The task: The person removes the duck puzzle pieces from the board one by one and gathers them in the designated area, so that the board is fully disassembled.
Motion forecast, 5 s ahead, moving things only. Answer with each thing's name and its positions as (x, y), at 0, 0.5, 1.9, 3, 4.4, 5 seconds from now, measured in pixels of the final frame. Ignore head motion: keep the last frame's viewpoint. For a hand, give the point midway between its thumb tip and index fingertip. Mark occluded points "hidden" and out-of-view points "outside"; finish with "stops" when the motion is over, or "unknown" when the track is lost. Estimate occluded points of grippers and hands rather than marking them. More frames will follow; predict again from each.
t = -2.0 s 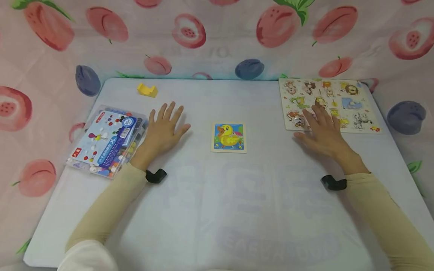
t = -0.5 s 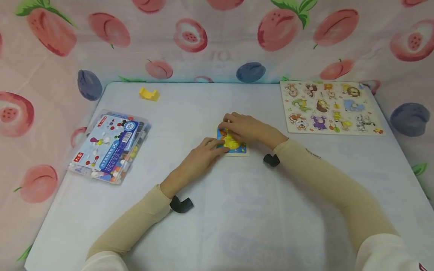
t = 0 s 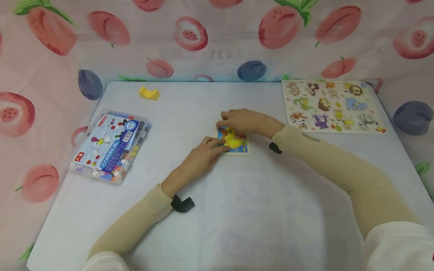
blue puzzle piece with orange beak: (222, 132) (222, 132) hidden (234, 126) (266, 148) (266, 147)
left hand: (226, 152) (236, 150) stops
right hand: (228, 130) (222, 129) (218, 133) (235, 124) (263, 145) (246, 131)

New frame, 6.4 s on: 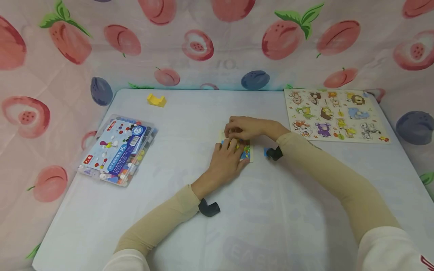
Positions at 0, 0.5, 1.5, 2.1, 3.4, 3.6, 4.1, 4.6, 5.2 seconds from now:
puzzle piece with duck head: (234, 137) (233, 136) (235, 134) (253, 137) (287, 152) stops
right hand: (229, 138) (229, 138) (233, 134) (252, 134) (284, 151) (285, 152) (276, 145) (253, 138) (247, 134)

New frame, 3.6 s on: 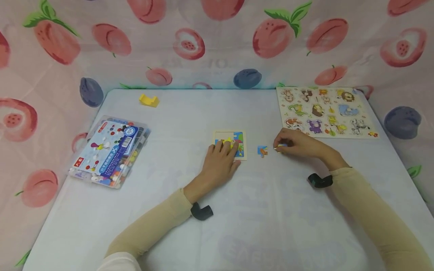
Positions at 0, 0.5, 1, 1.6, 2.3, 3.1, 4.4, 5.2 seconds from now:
right hand: (277, 149) (269, 143) (246, 137) (240, 132) (233, 140) (234, 138) (233, 137) (239, 134)

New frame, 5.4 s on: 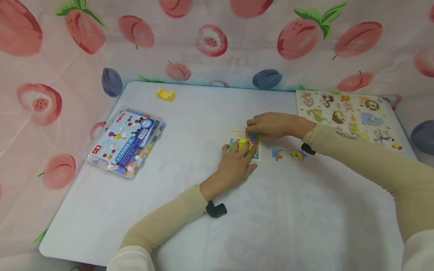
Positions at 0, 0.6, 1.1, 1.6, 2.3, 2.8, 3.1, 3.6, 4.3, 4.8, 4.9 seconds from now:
blue and green corner puzzle piece: (254, 137) (254, 136) (257, 135) (276, 135) (310, 147) (320, 153) stops
left hand: (258, 155) (258, 156) (259, 156) (259, 156) (253, 157) (250, 161) stops
right hand: (253, 137) (252, 139) (253, 137) (272, 133) (308, 146) (317, 152) (316, 151) (283, 146) (242, 139) stops

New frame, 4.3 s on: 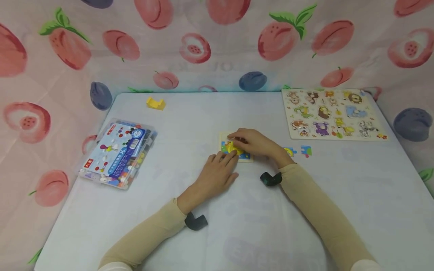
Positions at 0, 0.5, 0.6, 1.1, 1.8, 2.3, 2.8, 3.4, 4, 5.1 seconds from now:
blue and yellow edge puzzle piece: (226, 146) (227, 145) (227, 146) (227, 146) (250, 147) (266, 161) (270, 167) stops
right hand: (232, 141) (231, 143) (231, 143) (229, 143) (255, 142) (268, 159) (273, 166) (270, 162) (246, 149) (238, 141)

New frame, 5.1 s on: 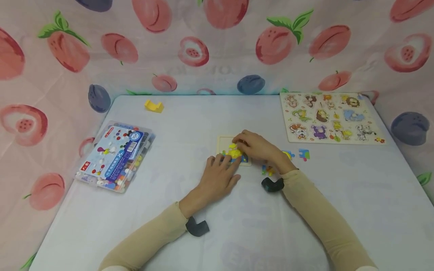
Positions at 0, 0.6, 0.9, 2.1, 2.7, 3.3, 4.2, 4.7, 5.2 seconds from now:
yellow cross-shaped puzzle piece: (234, 148) (233, 146) (234, 147) (271, 155) (288, 167) (289, 171) hidden hidden hidden
right hand: (236, 144) (235, 142) (235, 143) (274, 149) (289, 160) (286, 160) (247, 148) stops

